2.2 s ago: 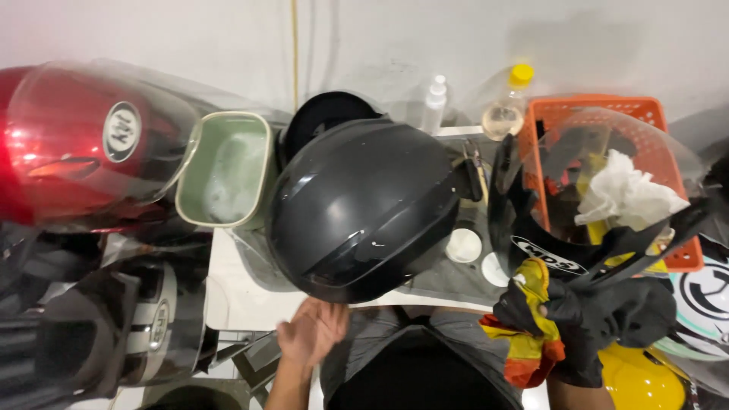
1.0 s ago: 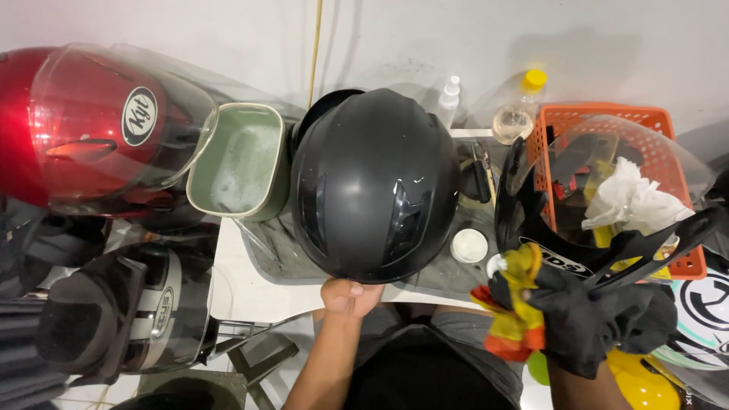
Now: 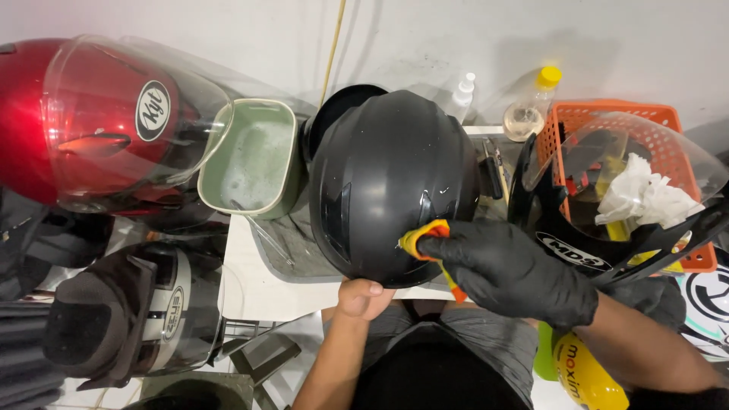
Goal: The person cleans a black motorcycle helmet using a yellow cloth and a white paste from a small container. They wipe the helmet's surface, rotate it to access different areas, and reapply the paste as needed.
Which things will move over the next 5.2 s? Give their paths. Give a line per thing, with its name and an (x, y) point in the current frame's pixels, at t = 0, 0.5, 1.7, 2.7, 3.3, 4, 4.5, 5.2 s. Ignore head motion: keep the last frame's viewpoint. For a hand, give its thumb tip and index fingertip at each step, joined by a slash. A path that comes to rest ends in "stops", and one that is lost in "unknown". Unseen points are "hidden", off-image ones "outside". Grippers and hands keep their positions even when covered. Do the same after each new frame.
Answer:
yellow and orange cloth: (433, 251) (455, 276) (428, 260) (445, 198) (430, 248) (453, 200) (417, 250) (415, 215)
left hand: (382, 293)/(386, 234) (381, 290)/(385, 234) (362, 287)/(383, 243) (361, 292)/(383, 239) (358, 291)/(380, 235) (361, 286)/(376, 229) (360, 276)/(376, 245) (334, 247)/(379, 219)
right hand: (443, 266)/(410, 253) (444, 276)/(406, 259) (450, 264)/(461, 274) (418, 279)/(408, 258) (405, 299)/(398, 252) (417, 323)/(398, 282) (403, 300)/(394, 254) (387, 269)/(384, 220)

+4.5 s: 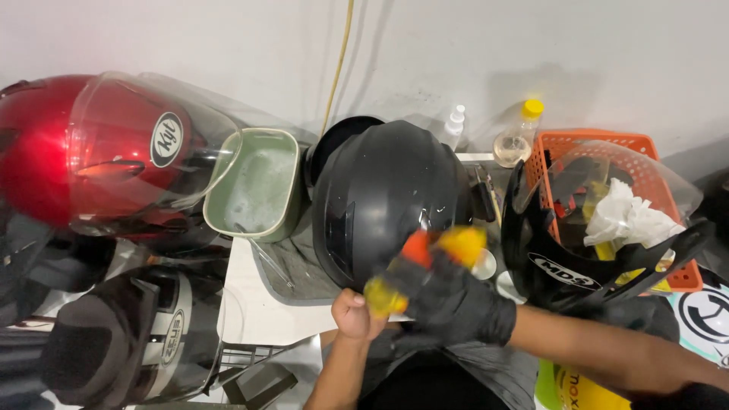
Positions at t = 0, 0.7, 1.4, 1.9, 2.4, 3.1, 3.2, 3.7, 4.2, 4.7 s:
matte black motorcycle helmet: (393, 211) (395, 204) (398, 201) (401, 197) (410, 194) (417, 191) (417, 192) (418, 193) (409, 204) (403, 212)
yellow and orange cloth: (417, 269) (415, 236) (414, 226) (444, 240) (451, 251) (442, 266) (438, 266) (430, 263) (418, 271) (412, 213)
left hand: (362, 296)/(378, 265) (336, 267)/(380, 240) (338, 262)/(397, 238) (341, 250)/(393, 221) (361, 249)/(409, 218) (378, 248)/(419, 219) (379, 250)/(418, 220) (378, 257)/(416, 232) (357, 276)/(410, 243) (350, 285)/(385, 248)
right hand: (405, 318)/(395, 273) (389, 287)/(385, 240) (380, 298)/(367, 248) (410, 318)/(392, 266) (415, 287)/(425, 253) (445, 279)/(444, 250) (442, 282)/(442, 249) (425, 292)/(427, 261) (419, 281)/(396, 246) (402, 241)/(385, 204)

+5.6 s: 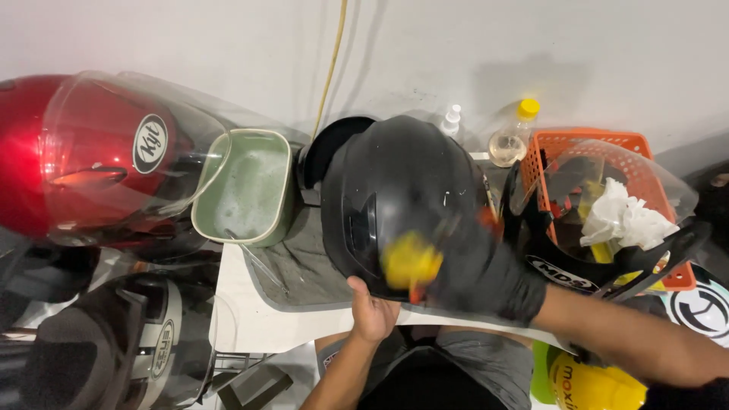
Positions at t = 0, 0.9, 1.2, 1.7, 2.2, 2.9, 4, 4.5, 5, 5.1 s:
matte black motorcycle helmet: (404, 210) (398, 223) (401, 219) (399, 219) (395, 221) (397, 224) (392, 257) (388, 263) stops
yellow and orange cloth: (419, 262) (400, 182) (400, 185) (420, 168) (404, 295) (426, 250) (457, 265) (456, 318) (455, 254) (462, 291)
left hand: (350, 279)/(394, 247) (349, 293)/(379, 257) (346, 289)/(381, 251) (340, 293)/(370, 251) (334, 293)/(382, 264) (339, 289)/(367, 253) (329, 343)/(343, 307) (326, 347)/(340, 310) (313, 341)/(328, 306) (315, 338)/(338, 301)
right hand: (414, 269)/(415, 216) (372, 181)/(369, 138) (372, 177)/(364, 162) (397, 159)/(400, 121) (379, 322)/(406, 263) (408, 261)/(421, 203) (441, 280)/(440, 250) (449, 330)/(457, 261) (453, 255)/(431, 221) (461, 301)/(442, 252)

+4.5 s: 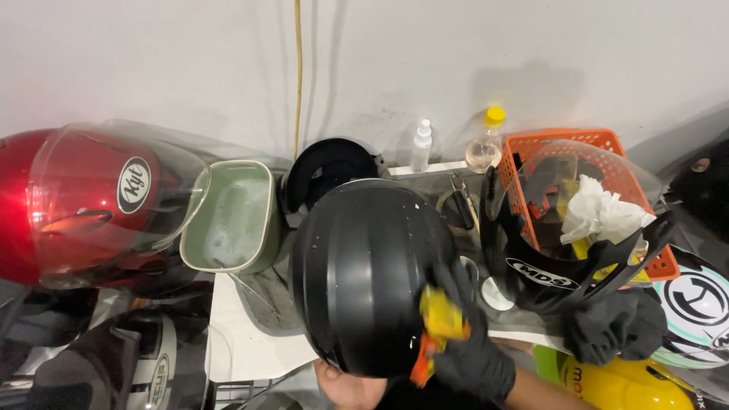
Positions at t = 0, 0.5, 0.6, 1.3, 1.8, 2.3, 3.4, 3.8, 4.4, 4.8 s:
matte black motorcycle helmet: (376, 278) (377, 280) (375, 278) (376, 281) (377, 282) (376, 281) (377, 278) (372, 270) (375, 265) (375, 257)
yellow and orange cloth: (437, 328) (429, 264) (441, 300) (440, 257) (439, 244) (430, 246) (431, 247) (435, 233) (378, 265) (376, 214)
left hand: (320, 368)/(331, 329) (306, 363)/(319, 325) (308, 359)/(329, 320) (307, 350)/(335, 316) (307, 348)/(327, 319) (305, 347)/(328, 316) (307, 343)/(322, 316) (303, 337)/(328, 302) (304, 331)/(334, 300) (305, 323)/(331, 285)
right hand: (431, 340)/(436, 270) (427, 265)/(405, 234) (439, 310)/(420, 263) (443, 258)/(423, 224) (439, 230)/(421, 215) (428, 234)/(422, 242) (428, 271)/(410, 242) (429, 248)/(417, 224) (389, 281)/(361, 259) (363, 229)/(345, 193)

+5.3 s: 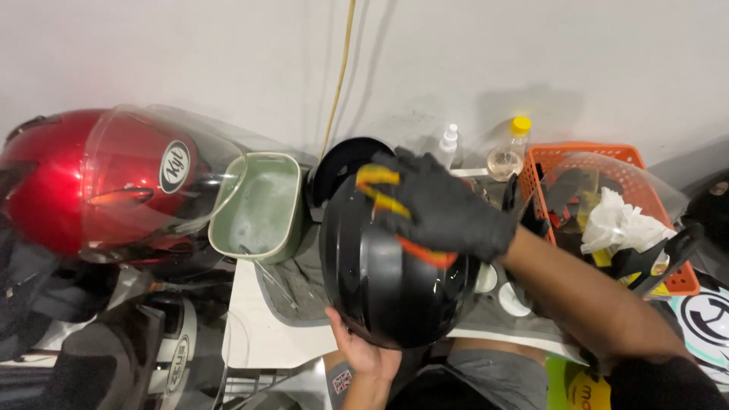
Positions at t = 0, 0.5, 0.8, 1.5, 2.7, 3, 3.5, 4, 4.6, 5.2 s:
matte black motorcycle helmet: (401, 252) (400, 245) (402, 244) (401, 239) (405, 228) (404, 226) (405, 227) (394, 244) (392, 243) (406, 225)
yellow and orange cloth: (393, 208) (408, 221) (413, 207) (379, 235) (419, 284) (426, 234) (454, 190) (460, 231) (474, 234) (474, 220)
left hand: (329, 308)/(355, 273) (328, 297)/(359, 261) (331, 296)/(363, 260) (331, 288)/(365, 249) (332, 273)/(376, 242) (330, 273)/(374, 243) (332, 274)/(362, 238) (316, 293)/(348, 257) (280, 280)/(311, 243) (313, 297)/(350, 228)
right hand: (374, 221)/(356, 187) (397, 239)/(381, 203) (409, 212)/(379, 193) (366, 247)/(344, 253) (408, 303)/(394, 288) (411, 264)/(394, 245) (448, 212)/(448, 178) (461, 248)/(458, 224) (458, 246)/(456, 216) (464, 233)/(471, 201)

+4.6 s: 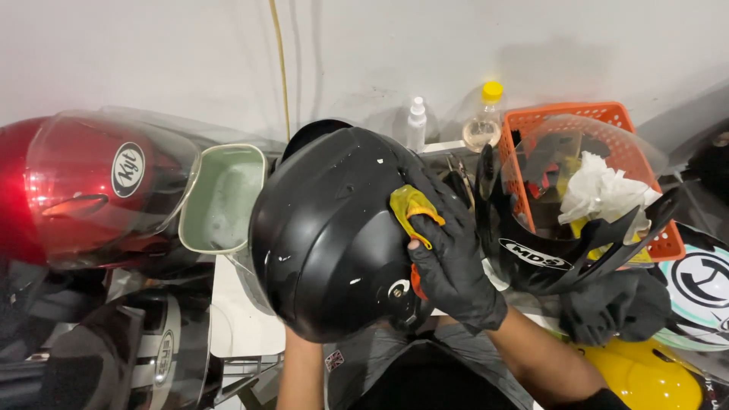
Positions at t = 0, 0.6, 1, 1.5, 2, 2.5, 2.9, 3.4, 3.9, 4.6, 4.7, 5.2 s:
matte black motorcycle helmet: (347, 233) (353, 215) (349, 207) (350, 207) (351, 218) (353, 224) (354, 236) (359, 240) (357, 238) (359, 230) (359, 229) (357, 206)
yellow and orange cloth: (416, 222) (420, 205) (390, 258) (373, 273) (405, 218) (391, 246) (415, 209) (387, 265) (409, 256) (378, 250) (390, 266) (395, 259)
left hand: (248, 276)/(274, 237) (266, 296)/(301, 222) (261, 261)/(290, 208) (262, 266)/(299, 211) (260, 265)/(294, 212) (256, 275)/(295, 218) (248, 275)/(291, 226) (252, 281)/(293, 230) (248, 270)/(296, 217) (252, 258)/(288, 208) (252, 256)/(287, 207) (252, 229)/(295, 182)
right hand: (401, 236)/(397, 204) (412, 219)/(415, 186) (381, 287)/(370, 255) (360, 302)/(362, 254) (395, 237)/(391, 203) (392, 265)/(373, 249) (418, 239)/(414, 199) (383, 286)/(366, 246) (410, 271)/(397, 267) (387, 296)/(363, 282) (392, 290)/(369, 273) (379, 284)/(384, 250)

